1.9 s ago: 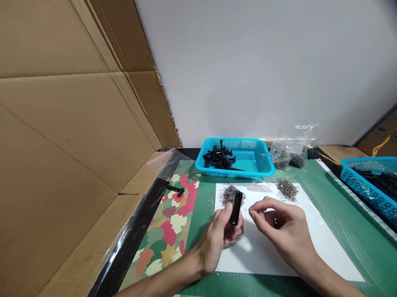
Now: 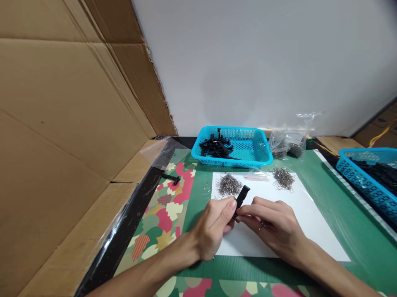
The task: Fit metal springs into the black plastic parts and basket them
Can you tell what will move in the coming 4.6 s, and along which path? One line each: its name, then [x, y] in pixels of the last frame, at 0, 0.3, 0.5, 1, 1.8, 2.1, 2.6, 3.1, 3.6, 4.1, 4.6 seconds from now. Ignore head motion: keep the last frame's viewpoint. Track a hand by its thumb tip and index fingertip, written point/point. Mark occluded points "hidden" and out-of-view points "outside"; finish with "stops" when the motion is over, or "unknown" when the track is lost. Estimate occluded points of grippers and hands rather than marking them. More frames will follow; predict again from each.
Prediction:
black plastic part: [241, 200] [241, 199] [239, 197] [241, 209] [247, 198] [251, 206] [254, 217] [256, 218] [256, 219] [254, 221] [256, 211]
left hand: [237, 200]/[230, 223] [238, 197]/[234, 220] [237, 195]/[236, 220] [240, 195]/[226, 225] [248, 204]/[239, 192] [248, 210]/[247, 203] [254, 219]/[255, 222] [255, 222]/[252, 226] [257, 223]/[255, 222] [258, 223]/[252, 225] [253, 217]/[250, 212]
right hand: [246, 211]/[238, 215] [244, 214]/[240, 214] [245, 212]/[240, 208] [248, 209]/[243, 209] [252, 197]/[252, 201] [262, 187]/[255, 197] [278, 172]/[272, 202] [277, 176]/[270, 207] [262, 188]/[270, 212] [263, 194]/[268, 219] [262, 200]/[264, 206]

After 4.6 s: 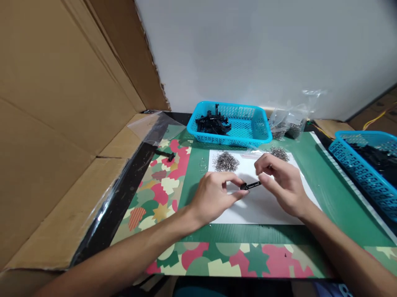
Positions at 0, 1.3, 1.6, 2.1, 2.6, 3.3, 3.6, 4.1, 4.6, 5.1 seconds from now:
black plastic part: hidden hidden hidden hidden [225, 120] [224, 157] [215, 162] [216, 161] [224, 159] [221, 163]
left hand: [247, 191]/[244, 187] [233, 168]/[234, 164] [230, 176]/[236, 180] [226, 186]/[235, 189] [227, 188]/[236, 191] [229, 164]/[232, 163] [225, 160]/[229, 169] [221, 154]/[218, 174] [229, 159]/[231, 164] [230, 164]/[226, 159]
right hand: [259, 174]/[260, 180] [387, 130]/outside [320, 102]/[310, 103] [221, 131]/[220, 124] [244, 116]/[237, 117] [237, 168]/[226, 155] [238, 175]/[230, 159] [237, 167]/[236, 168] stops

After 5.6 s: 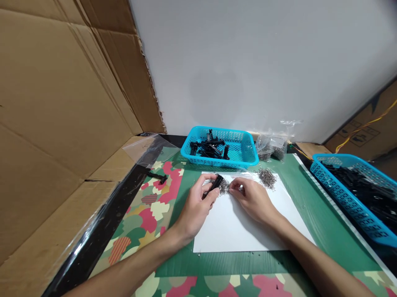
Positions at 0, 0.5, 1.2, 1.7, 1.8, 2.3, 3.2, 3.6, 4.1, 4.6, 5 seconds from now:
black plastic part: [213, 185] [215, 186] [215, 188] [215, 189] [216, 189] [215, 190] [214, 190] [215, 189] [217, 193] [215, 191] [214, 182]
small metal spring: hidden hidden hidden hidden hidden hidden [229, 189] [228, 189] [228, 193] [227, 193] [243, 181]
left hand: [222, 187]/[218, 182] [221, 188]/[219, 183] [223, 190]/[221, 184] [222, 191]/[220, 185] [222, 192]/[220, 185] [221, 192]/[221, 185] [221, 192]/[220, 184] [224, 190]/[227, 186] [228, 192]/[228, 196] [227, 190]/[227, 192] [221, 184]/[224, 173]
right hand: [233, 190]/[231, 192] [233, 189]/[231, 191] [232, 192]/[231, 194] [230, 190]/[233, 194] [231, 193]/[234, 197] [238, 194]/[236, 196] [234, 190]/[232, 191] [231, 189]/[232, 189] [228, 196]/[230, 192] [227, 194]/[228, 198] [245, 185]/[245, 186]

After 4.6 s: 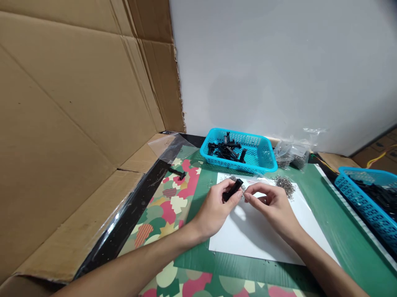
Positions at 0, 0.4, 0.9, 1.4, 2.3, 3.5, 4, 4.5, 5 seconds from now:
black plastic part: [233, 190] [233, 181] [240, 174] [246, 187] [247, 189] [252, 194] [255, 207] [256, 210] [257, 211]
thin metal pick tool: hidden hidden hidden hidden [260, 229] hidden hidden [262, 196] [264, 194]
small metal spring: [244, 193] [262, 183] [250, 194] [243, 198] hidden hidden hidden hidden hidden
left hand: [245, 190]/[244, 193] [241, 184]/[242, 174] [237, 181]/[244, 197] [243, 189]/[251, 194] [243, 191]/[249, 200] [248, 204]/[248, 191] [249, 210]/[250, 205] [249, 214]/[252, 207] [249, 217]/[251, 211]
right hand: [245, 194]/[244, 198] [264, 187]/[263, 188] [257, 198]/[253, 201] [253, 208]/[243, 203] [253, 207]/[244, 208] [260, 198]/[253, 202] [263, 192]/[252, 189] [263, 187]/[265, 191] [255, 188]/[262, 198]

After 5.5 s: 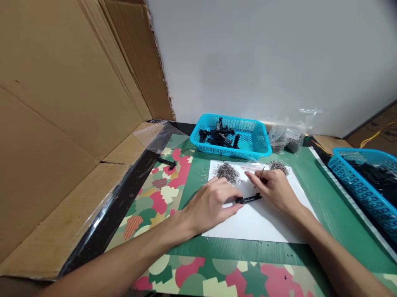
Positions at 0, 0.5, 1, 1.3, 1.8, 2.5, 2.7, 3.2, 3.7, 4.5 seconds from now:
black plastic part: [249, 199] [246, 201] [245, 201] [244, 202] [251, 193] [225, 167] [227, 169] [226, 168] [231, 173] [232, 176]
thin metal pick tool: [261, 176] [255, 180] [252, 182] [253, 183] [276, 173] [263, 174] [257, 175] [252, 173] [290, 154] hidden
left hand: [241, 206]/[242, 200] [241, 205]/[241, 205] [241, 205]/[243, 207] [241, 206]/[243, 208] [242, 198]/[242, 191] [225, 170]/[221, 169] [227, 170]/[223, 170] [227, 168]/[226, 166] [232, 174]/[236, 173] [235, 176]/[238, 175]
right hand: [244, 173]/[264, 190] [238, 178]/[262, 198] [237, 180]/[261, 199] [238, 181]/[262, 203] [264, 162]/[278, 188] [250, 167]/[270, 185] [245, 171]/[260, 190] [245, 173]/[252, 186] [284, 151]/[278, 168] [270, 174]/[268, 176]

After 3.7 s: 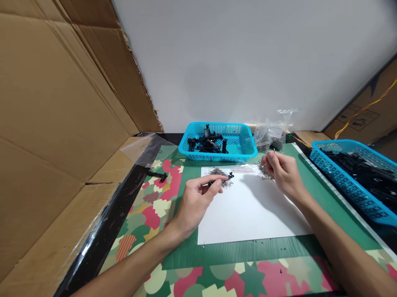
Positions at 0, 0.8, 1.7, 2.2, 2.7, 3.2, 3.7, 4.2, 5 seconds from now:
black plastic part: [221, 179] [222, 182] [222, 183] [223, 184] [226, 181] [221, 190] [219, 191] [238, 201] [233, 197]
thin metal pick tool: [274, 154] hidden hidden hidden hidden [242, 181] [243, 181] [249, 170] hidden
small metal spring: hidden hidden hidden hidden [251, 178] [233, 188] [231, 188] [241, 183] [237, 187]
left hand: [222, 180]/[227, 179] [224, 182]/[229, 180] [226, 183]/[230, 181] [226, 184]/[231, 183] [228, 188]/[233, 185] [233, 193]/[234, 190] [231, 191]/[231, 193] [236, 205]/[240, 186] [237, 207]/[235, 194]
right hand: [267, 152]/[265, 169] [260, 174]/[259, 177] [255, 176]/[255, 182] [257, 179]/[255, 182] [252, 178]/[254, 183] [234, 190]/[234, 194] [230, 189]/[234, 193] [241, 184]/[244, 187] [239, 188]/[240, 192]

